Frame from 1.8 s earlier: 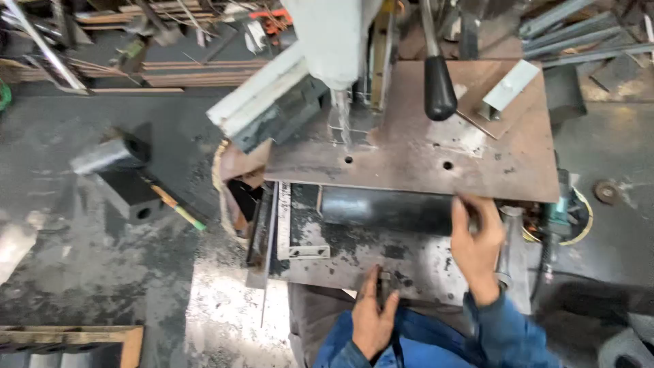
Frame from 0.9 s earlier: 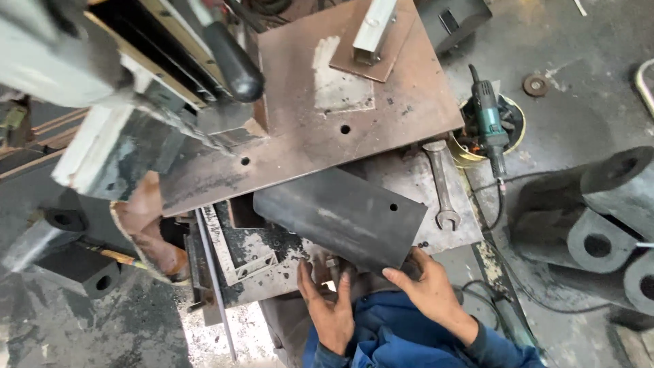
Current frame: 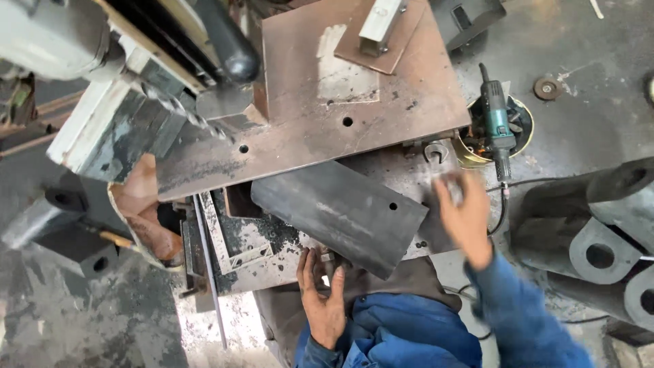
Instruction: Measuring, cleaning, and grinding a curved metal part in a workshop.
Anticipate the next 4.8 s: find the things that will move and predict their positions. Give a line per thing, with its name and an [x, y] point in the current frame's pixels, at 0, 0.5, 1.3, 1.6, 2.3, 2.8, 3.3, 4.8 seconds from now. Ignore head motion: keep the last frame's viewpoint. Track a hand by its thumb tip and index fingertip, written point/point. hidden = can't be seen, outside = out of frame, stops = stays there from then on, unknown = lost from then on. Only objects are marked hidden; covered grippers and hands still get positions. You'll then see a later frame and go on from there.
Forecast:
black curved block with two drilled holes: [339, 215] [351, 209] [446, 237] [450, 235] [440, 223] [436, 222] [415, 238] [432, 240]
metal try square: [219, 243] [219, 243] [219, 243] [219, 243] [219, 243] [219, 243] [219, 243] [212, 297]
left hand: [340, 270]/[312, 250] [341, 275]/[318, 253] [407, 254]/[389, 213] [348, 251]/[340, 224] [367, 236]/[362, 228] [340, 219]/[330, 212] [224, 271]/[216, 275] [220, 342]/[233, 338]
right hand: [437, 182]/[447, 177] [399, 267]/[433, 222] [524, 277]/[533, 231] [530, 268]/[535, 223] [511, 227]/[509, 195] [515, 227]/[510, 201] [442, 232]/[452, 219] [368, 234]/[374, 225]

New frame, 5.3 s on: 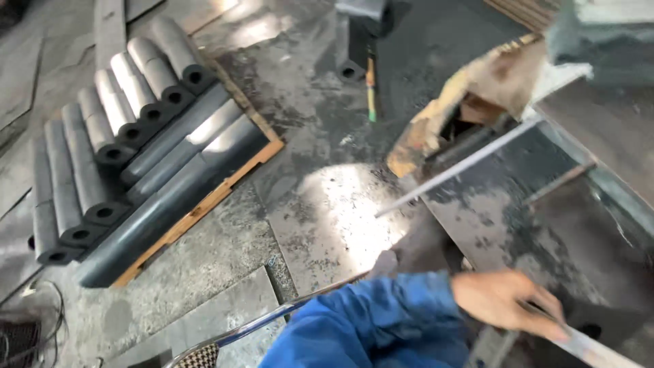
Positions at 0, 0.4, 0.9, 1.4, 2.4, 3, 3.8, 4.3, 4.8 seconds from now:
metal try square: [572, 342] outside [451, 202] [478, 195] stops
white measuring tape strip: [458, 169] [458, 169] [458, 169] [458, 169] hidden outside outside outside outside
left hand: [551, 332]/[551, 333] [586, 328]/[588, 321] [393, 217]/[398, 214] [446, 201]/[445, 188] unknown

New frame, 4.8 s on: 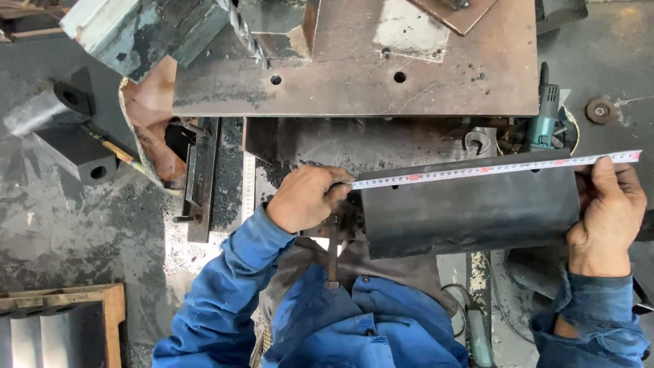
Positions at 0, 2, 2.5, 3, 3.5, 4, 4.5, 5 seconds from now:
black curved block with two drilled holes: [468, 204] [429, 208] [430, 213] [427, 206] [459, 211] [467, 210] [450, 210] [444, 214]
white measuring tape strip: [496, 170] [442, 170] [441, 165] [437, 164] [504, 170] [493, 176] [490, 176] [477, 178]
right hand: [602, 164]/[594, 165] [566, 171]/[569, 166] [560, 167]/[562, 161] [562, 164]/[563, 159] [585, 168]/[593, 166] [584, 175]/[589, 178] [594, 176]/[597, 171] [586, 173]/[590, 169]

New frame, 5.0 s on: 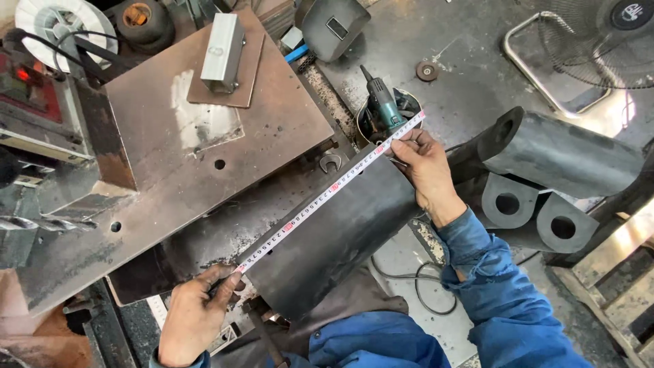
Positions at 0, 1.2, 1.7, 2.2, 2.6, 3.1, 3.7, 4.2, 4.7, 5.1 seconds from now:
left hand: [237, 279]/[234, 273] [232, 279]/[231, 273] [233, 278]/[231, 271] [234, 276]/[231, 271] [232, 276]/[230, 270] [233, 276]/[231, 272] [225, 273]/[223, 270] [232, 277]/[231, 273] stops

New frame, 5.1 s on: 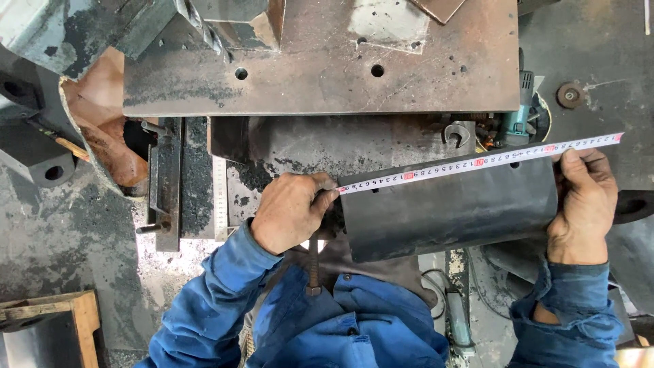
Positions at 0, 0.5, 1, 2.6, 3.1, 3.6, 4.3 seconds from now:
black curved block with two drilled holes: [449, 205] [433, 205] [424, 207] [452, 225] stops
white measuring tape strip: [479, 163] [482, 164] [479, 167] hidden [191, 236] [194, 193] [147, 237]
teal and black die grinder: [522, 104] [522, 104] [522, 104] [483, 120] hidden hidden outside
left hand: [335, 195]/[332, 186] [328, 193]/[324, 188] [323, 198]/[314, 190] unknown
right hand: [570, 156]/[573, 154] [562, 157]/[562, 154] [556, 155]/[554, 154] [466, 202]/[480, 204] [441, 134]/[451, 131] unknown

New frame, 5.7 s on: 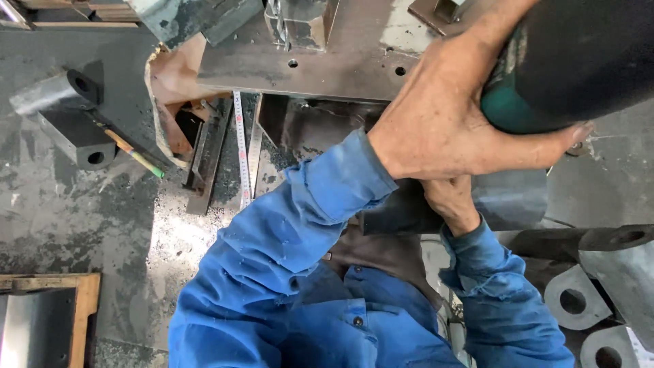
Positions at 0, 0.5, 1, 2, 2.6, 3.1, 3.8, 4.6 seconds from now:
teal and black die grinder: [552, 72] [521, 69] [508, 70] [501, 75] [494, 77] [490, 80] [484, 81] [560, 57]
left hand: [541, 144]/[547, 1] [508, 130]/[504, 2] [500, 118]/[490, 20] [490, 122]/[473, 16] [487, 122]/[479, 10] [486, 124]/[476, 18] [481, 123]/[467, 19] [562, 127]/outside
right hand: [415, 161]/[422, 141] [404, 167]/[410, 148] [405, 169]/[407, 156] [406, 170]/[408, 153] [404, 169]/[406, 152] [404, 170]/[406, 156] [403, 171]/[405, 157] [429, 159]/[435, 141]

